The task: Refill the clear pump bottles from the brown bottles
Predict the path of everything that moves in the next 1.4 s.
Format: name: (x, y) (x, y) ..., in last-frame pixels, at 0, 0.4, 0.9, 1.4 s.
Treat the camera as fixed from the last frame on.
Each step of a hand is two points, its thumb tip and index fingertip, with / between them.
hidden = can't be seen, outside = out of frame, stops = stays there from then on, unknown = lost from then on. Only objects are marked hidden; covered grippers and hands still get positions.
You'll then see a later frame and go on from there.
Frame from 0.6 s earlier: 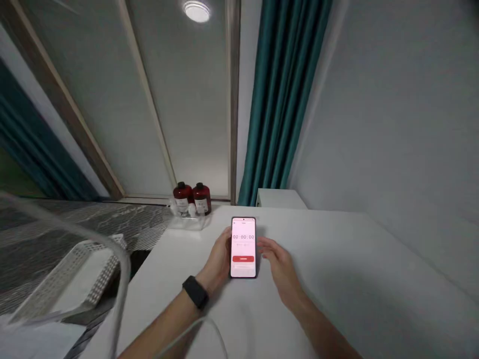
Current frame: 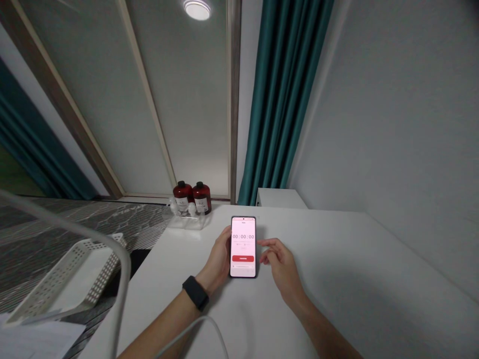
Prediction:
right hand: (267, 253)/(262, 246) (269, 256)/(268, 255) (270, 248)/(264, 243) (261, 251)/(262, 235)

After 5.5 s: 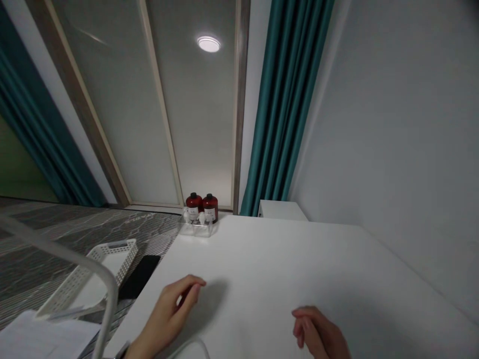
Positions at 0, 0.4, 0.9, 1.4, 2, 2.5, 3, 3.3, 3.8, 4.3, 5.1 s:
clear square bottle: (204, 227) (204, 227) (204, 227) (204, 227) (202, 225) (199, 226) (207, 234) (210, 239) (208, 240) (209, 241) (213, 244)
brown bottle with white label: (210, 208) (210, 208) (210, 208) (210, 208) (210, 208) (210, 208) (210, 208) (210, 208) (211, 210) (222, 217) (258, 251)
black screw cap: (210, 195) (210, 195) (210, 195) (210, 195) (210, 195) (210, 195) (210, 195) (210, 195) (209, 197) (222, 203) (260, 234)
white pump head with tube: (202, 217) (202, 217) (202, 217) (202, 217) (202, 218) (202, 218) (209, 226) (208, 233) (208, 234) (208, 234) (213, 235)
left hand: (202, 287)/(206, 291) (241, 245)/(245, 249) (210, 231)/(211, 229) (201, 228)/(197, 215) (193, 231)/(195, 224) (191, 229)/(192, 222) (214, 238)/(208, 220) (215, 241)/(215, 233) (215, 243)/(215, 232) (215, 245)/(212, 229) (218, 244)/(213, 227)
right hand: (301, 321)/(290, 321) (259, 247)/(254, 249) (255, 256)/(249, 258) (258, 254)/(252, 256) (209, 231)/(209, 219) (205, 231)/(208, 221) (215, 241)/(214, 230) (221, 241)/(213, 235) (206, 207)/(214, 194) (218, 217)/(224, 203) (256, 254)/(260, 231)

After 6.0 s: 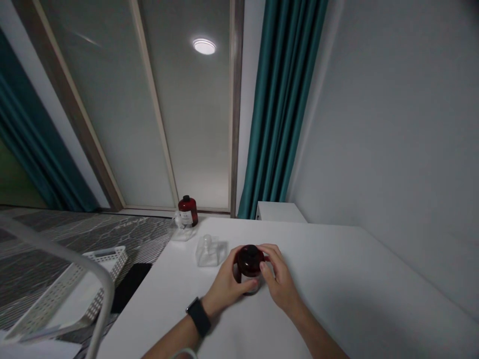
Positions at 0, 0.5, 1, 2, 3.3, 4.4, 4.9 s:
black screw cap: (251, 252) (261, 260) (253, 252) (259, 263) (260, 264) (261, 266) (268, 248)
left hand: (257, 281)/(249, 248) (254, 283)/(249, 249) (250, 275)/(248, 246) (260, 292)/(250, 253) (258, 292)/(248, 254) (257, 290)/(248, 253) (247, 278)/(242, 249)
right hand: (262, 262)/(255, 250) (258, 260)/(255, 254) (249, 255)/(249, 253) (258, 264)/(257, 253) (253, 270)/(255, 257) (260, 269)/(252, 259) (268, 253)/(266, 243)

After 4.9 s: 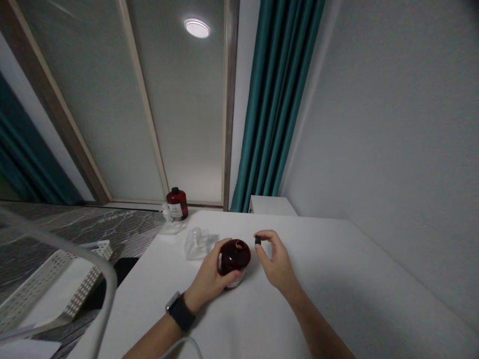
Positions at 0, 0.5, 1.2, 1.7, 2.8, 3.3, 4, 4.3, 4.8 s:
clear square bottle: (201, 245) (201, 245) (201, 245) (201, 245) (203, 242) (221, 249) (230, 263) (228, 263) (233, 267)
brown bottle with white label: (234, 262) (232, 262) (230, 261) (235, 259) (254, 242) stops
white pump head with tube: (196, 234) (196, 234) (196, 234) (196, 234) (199, 234) (227, 245) (242, 262) (245, 258) (245, 264)
left hand: (237, 270)/(232, 242) (234, 266)/(230, 241) (233, 264)/(232, 238) (234, 261)/(234, 233) (206, 247)/(201, 229) (228, 261)/(221, 234) (238, 277)/(233, 245) (237, 276)/(230, 246) (241, 278)/(236, 250)
right hand: (259, 245)/(257, 236) (263, 244)/(260, 243) (264, 240)/(259, 239) (238, 262)/(242, 235) (257, 241)/(262, 223) (265, 250)/(260, 237) (242, 264)/(237, 261) (241, 262)/(243, 250) (240, 263)/(240, 249)

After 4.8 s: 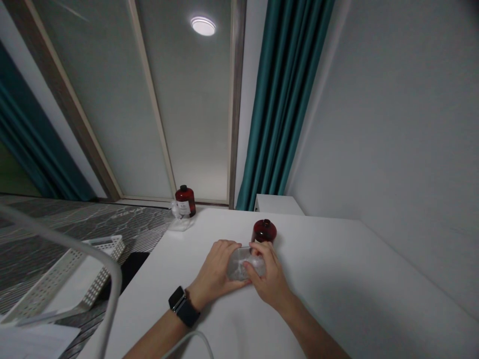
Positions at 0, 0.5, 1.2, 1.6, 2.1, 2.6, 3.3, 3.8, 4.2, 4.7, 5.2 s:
clear square bottle: (241, 264) (240, 261) (240, 259) stops
white pump head with tube: (254, 262) (253, 259) (255, 256) (253, 255) (255, 256) (263, 252) (271, 247) (270, 248) (267, 254) (275, 249) (292, 245)
left hand: (250, 276)/(245, 248) (247, 271)/(242, 246) (248, 271)/(242, 245) (244, 267)/(240, 243) (246, 270)/(240, 243) (244, 272)/(237, 243) (241, 268)/(235, 240) (240, 265)/(233, 239) (238, 264)/(231, 238) (239, 263)/(235, 243) (240, 263)/(236, 243)
right hand: (249, 261)/(248, 247) (250, 263)/(247, 249) (250, 260)/(249, 242) (245, 263)/(248, 250) (250, 257)/(249, 252) (265, 255)/(262, 247) (272, 249)/(270, 244) (274, 247)/(270, 242) (270, 256)/(266, 251) (276, 255)/(276, 255) (288, 249)/(291, 240)

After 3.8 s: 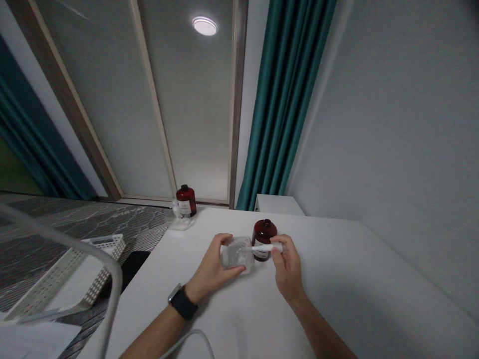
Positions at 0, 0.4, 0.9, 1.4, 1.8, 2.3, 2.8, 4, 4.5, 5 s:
white pump head with tube: (270, 247) (267, 253) (274, 248) (292, 244) (292, 240) (291, 246) (291, 246) (293, 239) stops
right hand: (274, 246)/(270, 241) (270, 255)/(266, 250) (275, 254)/(276, 254) (288, 248)/(291, 239) (286, 240)/(285, 238) (284, 253)/(282, 237) (283, 252)/(283, 233) (262, 233)/(267, 220) (270, 239)/(267, 227) (265, 244)/(270, 227)

